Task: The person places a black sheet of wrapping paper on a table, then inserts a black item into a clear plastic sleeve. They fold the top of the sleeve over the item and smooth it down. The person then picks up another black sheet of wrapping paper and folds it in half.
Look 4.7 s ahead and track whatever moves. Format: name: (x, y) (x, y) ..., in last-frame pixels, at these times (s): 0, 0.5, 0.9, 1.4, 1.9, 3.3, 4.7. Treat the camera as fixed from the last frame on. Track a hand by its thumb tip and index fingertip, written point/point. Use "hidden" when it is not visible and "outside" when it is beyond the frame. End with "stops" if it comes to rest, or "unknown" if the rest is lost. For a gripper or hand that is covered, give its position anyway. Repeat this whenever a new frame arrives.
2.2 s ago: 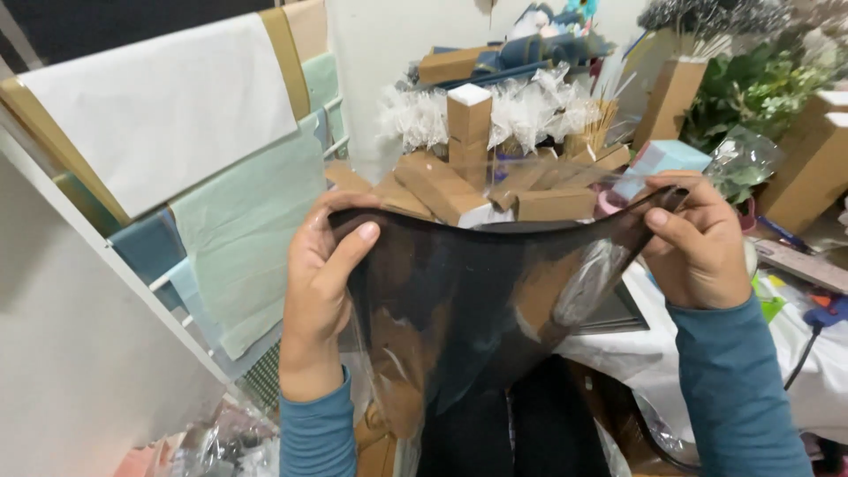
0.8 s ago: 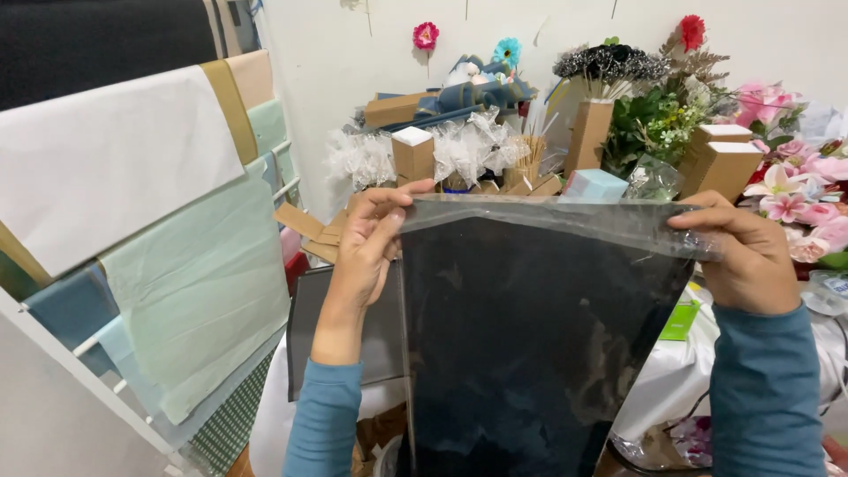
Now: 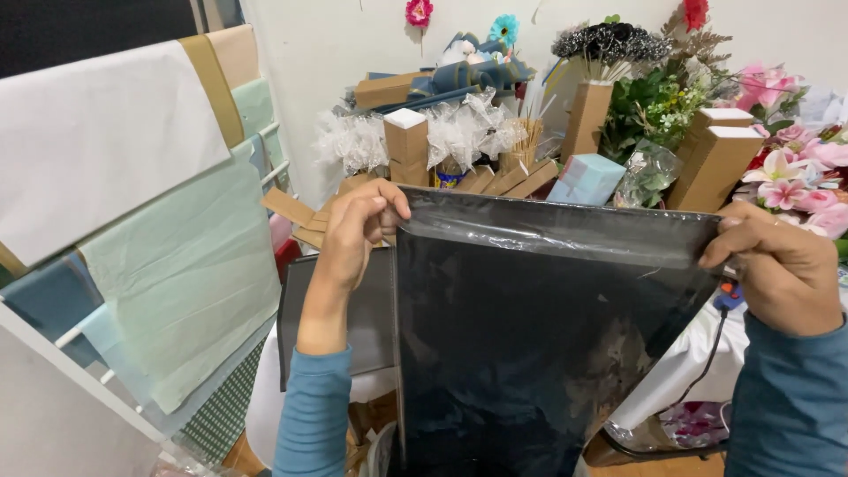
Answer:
clear plastic sleeve with black paper: (523, 344) (508, 334) (467, 321) (463, 324) (449, 309) outside outside
left hand: (381, 196)/(405, 217) (406, 206)/(408, 199) (454, 225)/(472, 223) (458, 231)/(474, 231) (355, 227)/(358, 216) outside (277, 395)/(271, 388)
right hand: (745, 262)/(709, 262) (730, 245)/(697, 266) (601, 257)/(576, 204) (550, 294)/(545, 288) (663, 324)/(656, 318) outside (478, 389)/(467, 387)

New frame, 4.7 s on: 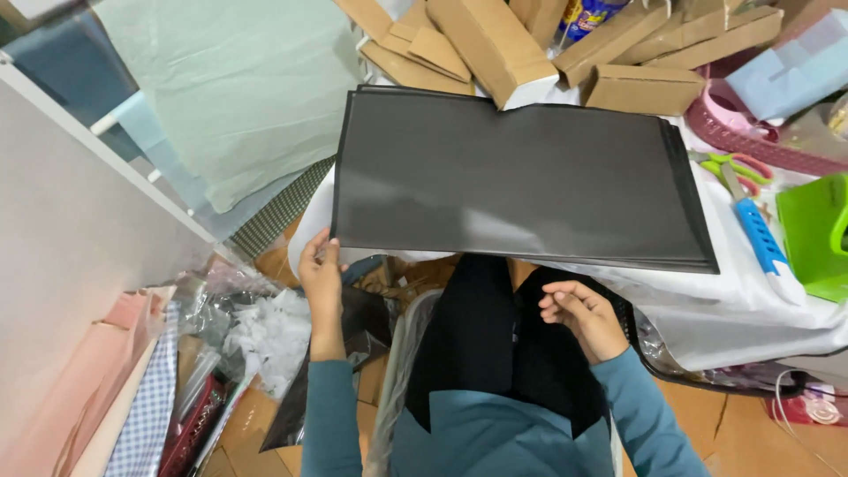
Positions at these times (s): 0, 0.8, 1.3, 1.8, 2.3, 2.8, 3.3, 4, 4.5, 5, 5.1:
folded black wrapping paper sheet: (517, 179) (526, 223) (486, 309) (595, 169) (624, 131) (574, 305) (578, 303) (592, 308) (589, 298) (600, 298) (600, 296)
left hand: (334, 243)/(328, 233) (355, 330)/(381, 322) (404, 280)/(359, 230) (445, 211)/(455, 208) (466, 4)/(493, 33) (502, 193)/(496, 198) (491, 245)/(495, 253) (507, 348)/(513, 321) (503, 318)/(517, 329) (505, 302)/(531, 317) (504, 301)/(528, 315)
right hand: (556, 295)/(543, 288) (524, 282)/(528, 264) (567, 256)/(642, 179) outside/(839, 45) outside (651, 239)/(646, 234) (660, 273)/(655, 264) (670, 381)/(681, 348) (664, 379)/(696, 335) (522, 472)/(523, 423) outside/(526, 432)

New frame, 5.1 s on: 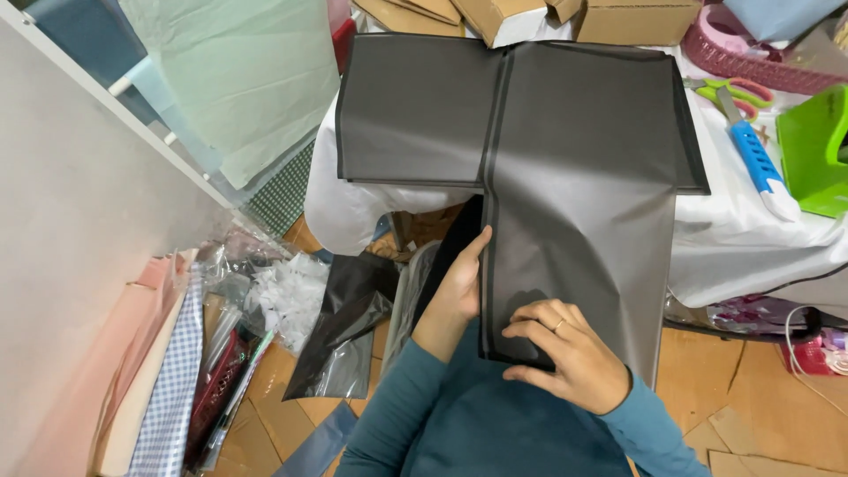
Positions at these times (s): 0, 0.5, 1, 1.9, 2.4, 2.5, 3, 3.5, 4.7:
folded black wrapping paper sheet: (580, 215) (581, 212) (584, 212) (585, 220) (590, 218) (580, 206) (592, 222) (611, 212) (651, 107)
left hand: (491, 227)/(514, 241) (491, 233)/(507, 243) (494, 235)/(509, 245) (515, 168)/(514, 176) (552, 65)/(556, 43) (570, 48)/(581, 21) (649, 131)/(677, 134) (637, 109)/(661, 86) (554, 18)/(512, 77)
right hand: (505, 375)/(506, 336) (507, 367)/(492, 324) (513, 354)/(482, 342) (516, 372)/(486, 378) (506, 365)/(486, 359) (530, 323)/(513, 314) (830, 29)/outside (781, 22)/(781, 27) outside

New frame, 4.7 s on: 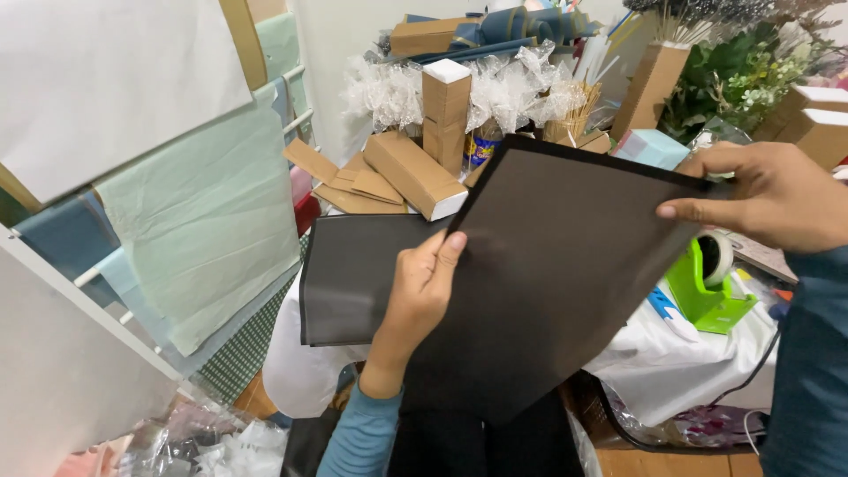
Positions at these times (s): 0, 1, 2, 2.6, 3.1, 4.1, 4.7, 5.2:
folded black wrapping paper sheet: (543, 285) (525, 275) (498, 280) (527, 340) (528, 346) (518, 359) (542, 346) (560, 357)
left hand: (459, 238)/(438, 276) (406, 180)/(383, 221) (423, 159)/(414, 191) (434, 225)/(427, 247) (448, 312)/(449, 317) (441, 401)/(423, 425) (474, 407)/(464, 433) (494, 417)/(493, 444)
right hand: (666, 214)/(684, 208) (643, 232)/(651, 219) (493, 399)/(490, 388) (598, 387)/(592, 377) (597, 384)/(595, 376) (590, 471)/(589, 463) outside outside/(673, 474)

